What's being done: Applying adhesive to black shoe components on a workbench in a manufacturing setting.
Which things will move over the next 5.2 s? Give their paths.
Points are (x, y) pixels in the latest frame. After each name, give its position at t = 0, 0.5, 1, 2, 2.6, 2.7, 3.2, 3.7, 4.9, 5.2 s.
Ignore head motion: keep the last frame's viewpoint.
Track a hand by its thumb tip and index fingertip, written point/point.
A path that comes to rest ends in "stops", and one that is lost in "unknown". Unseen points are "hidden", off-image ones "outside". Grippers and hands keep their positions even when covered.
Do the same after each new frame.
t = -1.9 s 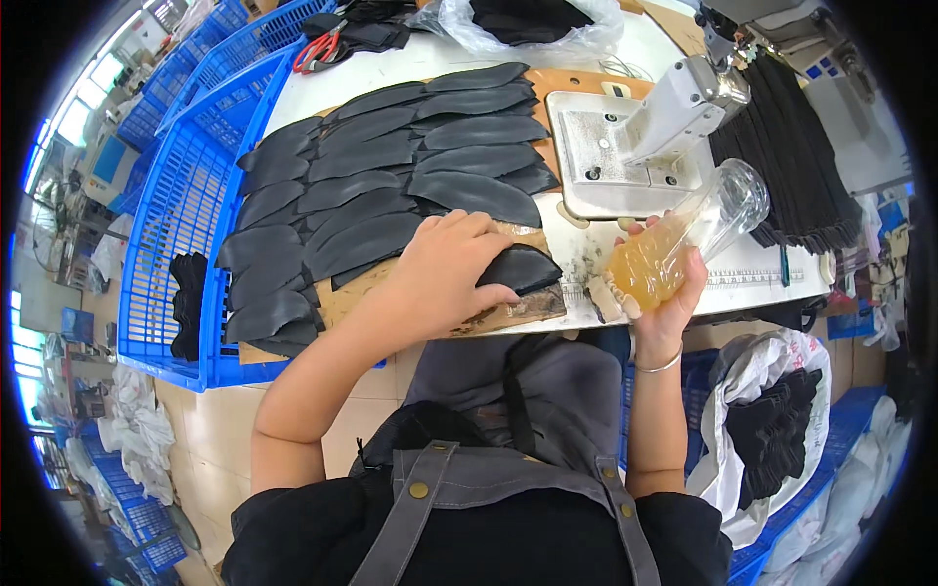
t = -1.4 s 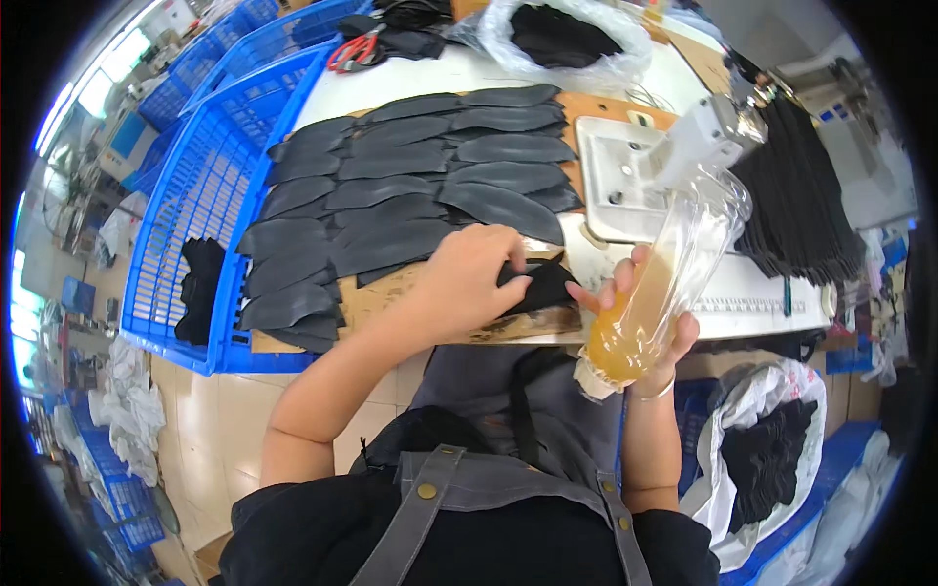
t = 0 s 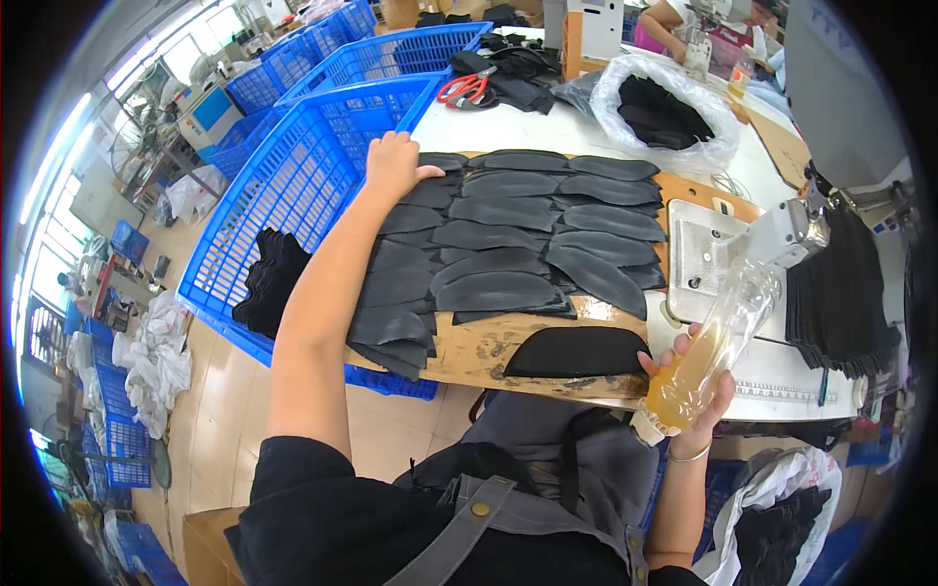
clear plastic glue bottle: (714, 349) (726, 341) (612, 311) (621, 367) (741, 352) (740, 350) (731, 356) (709, 353) (723, 346) (648, 304)
black curved shoe piece: (579, 352) (579, 352) (579, 352) (579, 352) (579, 352) (579, 352) (608, 345) (413, 204) (407, 189) (407, 189)
left hand: (438, 174)/(408, 163) (501, 369)/(511, 348) (503, 388)/(511, 373) (500, 385)/(509, 372) (606, 384)/(613, 338) (611, 380)/(621, 331) (606, 349)/(602, 326) (392, 188)/(387, 194) (500, 363)/(508, 333) (508, 383)/(515, 370)
right hand: (730, 371)/(694, 325) (724, 374)/(706, 306) (524, 382)/(526, 319) (588, 371)/(613, 316) (759, 358)/(733, 324) (756, 359)/(732, 325) (754, 377)/(719, 324) (733, 371)/(693, 325) (722, 381)/(715, 303) (550, 368)/(597, 277)

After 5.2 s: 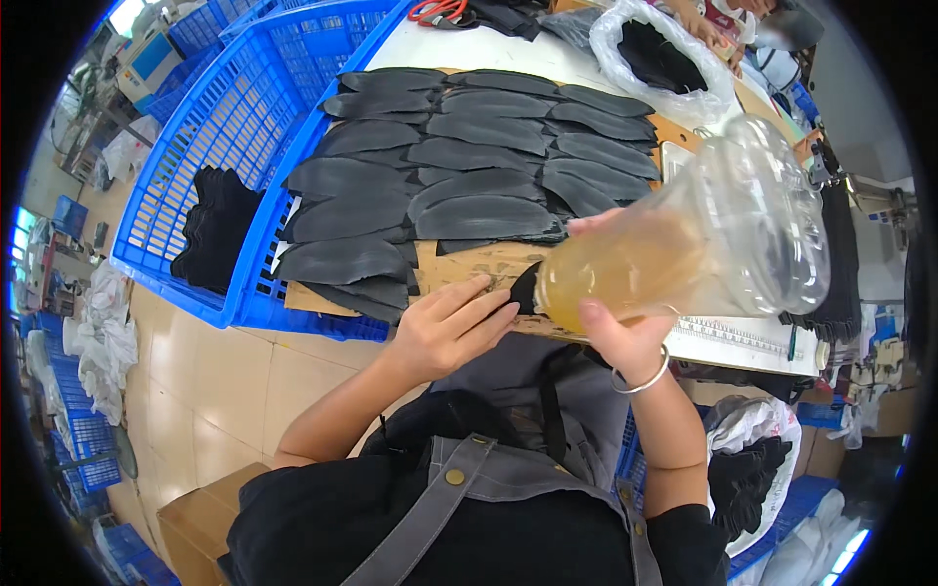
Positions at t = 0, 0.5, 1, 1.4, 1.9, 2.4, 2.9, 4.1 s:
clear plastic glue bottle: (689, 242) (647, 239) (759, 248) (599, 279) (764, 305) (733, 299) (730, 299) (707, 301)
black curved shoe piece: (526, 290) (526, 290) (526, 290) (526, 290) (526, 290) (526, 290) (603, 277) (366, 137)
left hand: (498, 323)/(508, 308) (492, 330)/(505, 311) (494, 323)/(511, 306) (491, 324)/(501, 310) (535, 305)/(522, 297) (623, 317)/(633, 259) (610, 283)/(613, 254) (336, 74)/(325, 76)
right hand: (577, 306)/(629, 207) (538, 305)/(570, 226) (686, 273)/(746, 244) (514, 334)/(570, 234) (760, 307)/(753, 278) (742, 308)/(721, 274) (746, 318)/(718, 273) (737, 319)/(701, 271)

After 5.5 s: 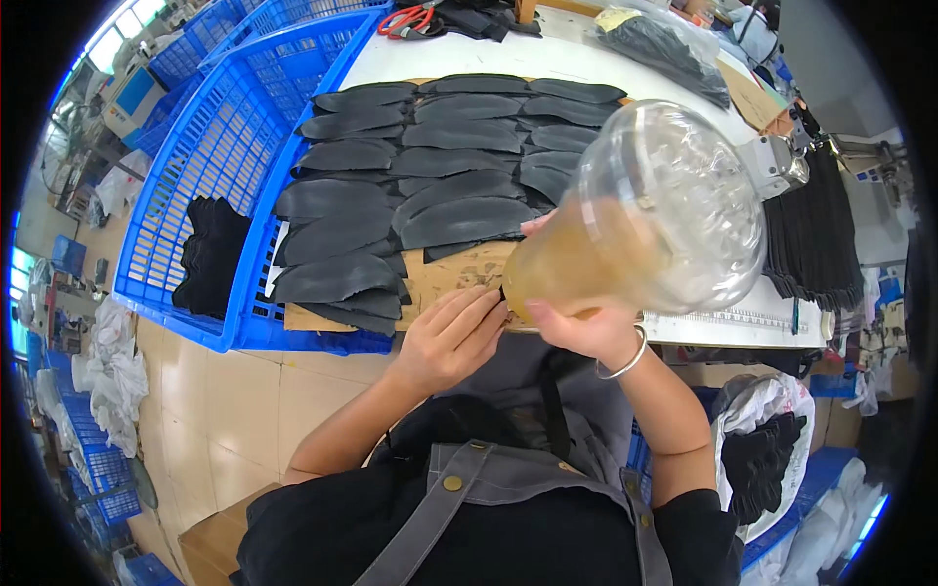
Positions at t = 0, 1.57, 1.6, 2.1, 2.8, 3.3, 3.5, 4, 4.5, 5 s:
clear plastic glue bottle: (642, 223) (776, 271) (775, 279) (725, 282) (709, 288) (707, 283) (706, 285) (737, 288) (642, 217) (601, 211)
black curved shoe piece: (556, 275) (556, 275) (556, 275) (556, 275) (589, 271) (327, 195) (350, 182) (339, 186) (328, 190) (328, 190)
left hand: (490, 327)/(502, 306) (499, 317)/(500, 299) (508, 315)/(506, 295) (596, 299)/(605, 247) (596, 259)/(584, 246) (295, 139)/(278, 142) (353, 196)/(338, 191) (385, 213)/(377, 191) (492, 326)/(504, 302) (490, 328)/(502, 300)
right hand: (524, 311)/(547, 217) (706, 276)/(735, 237) (734, 281)/(748, 245) (736, 296)/(710, 254) (734, 316)/(691, 255) (736, 308)/(695, 252) (736, 309)/(696, 256) (754, 319)/(720, 255) (530, 304)/(556, 209) (527, 286)/(567, 202)

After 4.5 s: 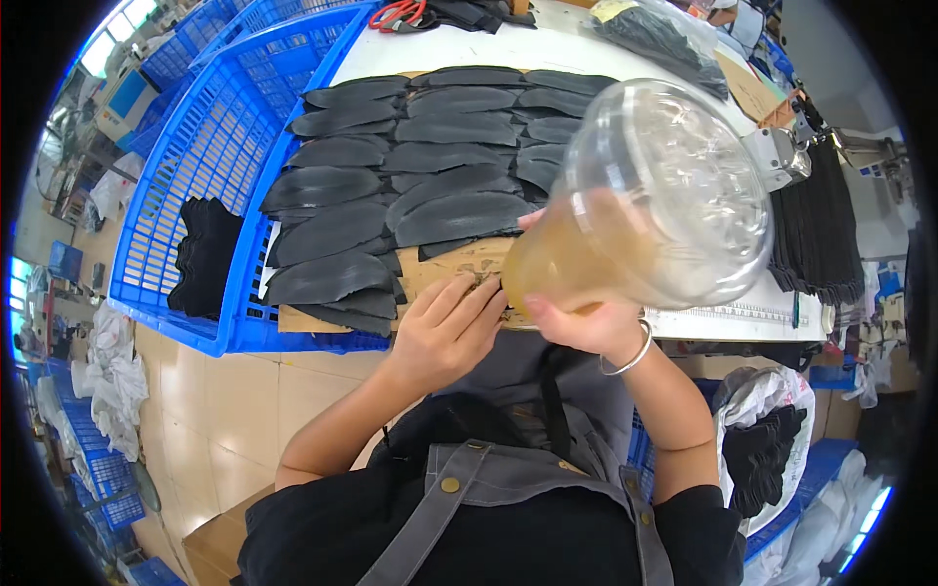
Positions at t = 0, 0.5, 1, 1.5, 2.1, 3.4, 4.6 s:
clear plastic glue bottle: (642, 212) (599, 205) (769, 282) (735, 219) (735, 281) stops
black curved shoe piece: (563, 272) (563, 272) (563, 272) (563, 272) (563, 272) (587, 268) (586, 265)
left hand: (488, 325)/(500, 300) (486, 326)/(498, 297) (481, 323)/(495, 294) (483, 321)/(494, 297) (568, 304)/(572, 242) (599, 299)/(616, 235) (595, 310)/(623, 229)
right hand: (527, 304)/(552, 205) (524, 284)/(564, 197) (683, 274)/(743, 220) (645, 268)/(701, 218) (745, 291)/(720, 254) stops

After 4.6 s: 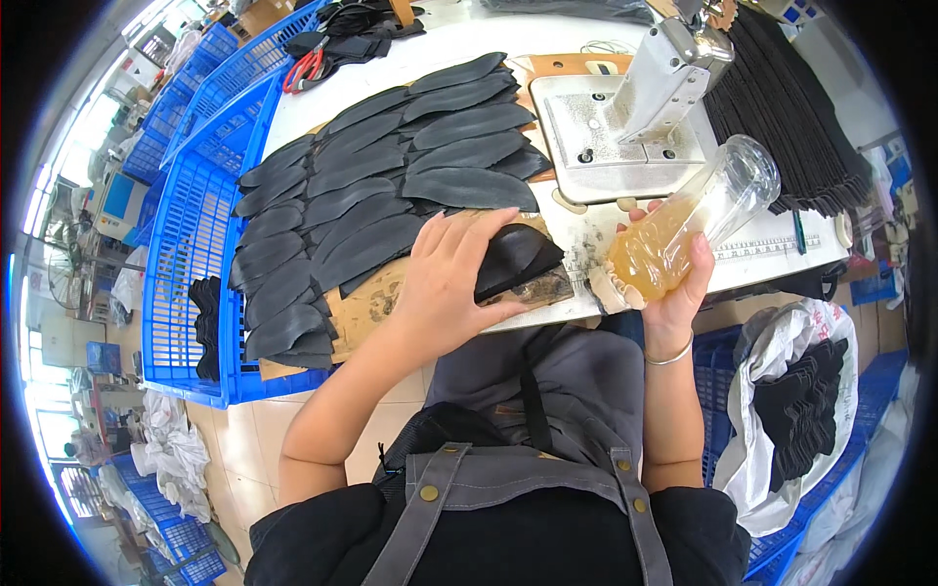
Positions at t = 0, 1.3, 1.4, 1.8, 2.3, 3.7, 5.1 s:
clear plastic glue bottle: (689, 223) (695, 221) (694, 219) (692, 218) (695, 218) (518, 159) (697, 226)
black curved shoe piece: (510, 256) (188, 276) (192, 282) (205, 300) (284, 293) (273, 315) (273, 315)
left hand: (518, 303)/(511, 213) (189, 282)/(184, 294) (220, 294)/(209, 303) (200, 299)/(196, 309) (278, 296)/(266, 302) (431, 343)/(427, 316) (490, 296)/(468, 254)
right hand: (702, 237)/(663, 199) (716, 230)/(681, 195) (717, 228)/(682, 193) (717, 228)/(681, 193) (715, 226)/(682, 194) (459, 266)/(455, 183) (723, 237)/(683, 196)

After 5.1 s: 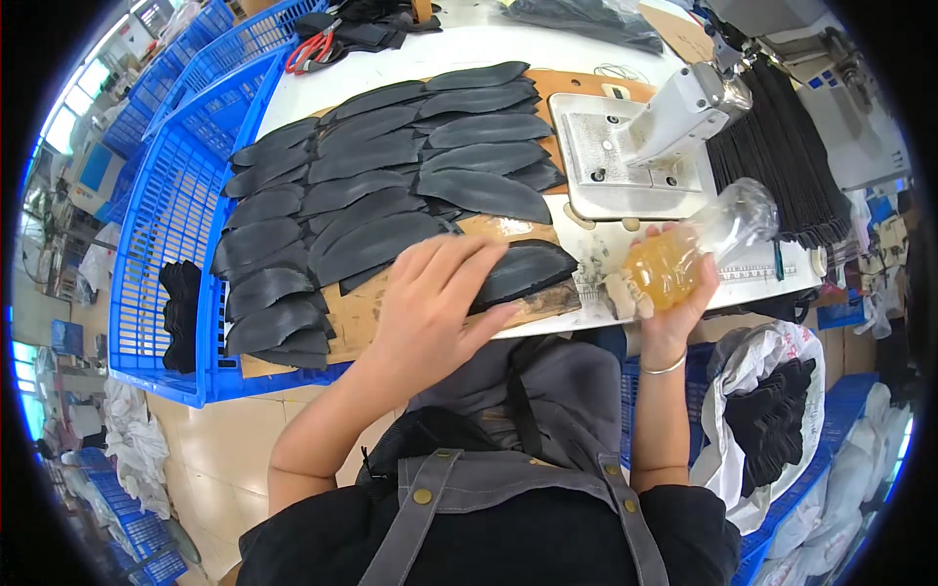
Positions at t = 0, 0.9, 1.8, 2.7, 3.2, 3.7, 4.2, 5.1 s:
clear plastic glue bottle: (693, 249) (686, 247) (693, 243) (696, 244) (545, 209) (509, 261) (592, 163) (659, 187)
black curved shoe piece: (517, 271) (515, 268) (393, 243) (281, 331) (266, 339) stops
left hand: (505, 302)/(489, 259) (533, 296)/(538, 240) (349, 239)/(343, 246) (294, 319)/(267, 314) (422, 349)/(425, 321) (424, 357)/(427, 331) (424, 349)/(428, 322) (421, 350)/(423, 320)
right hand: (717, 261)/(682, 221) (696, 262)/(660, 222) (708, 256)/(676, 218) (713, 251)/(685, 218) (469, 312)/(485, 192) (421, 342)/(424, 234) (508, 253)/(542, 166) (552, 269)/(597, 190)

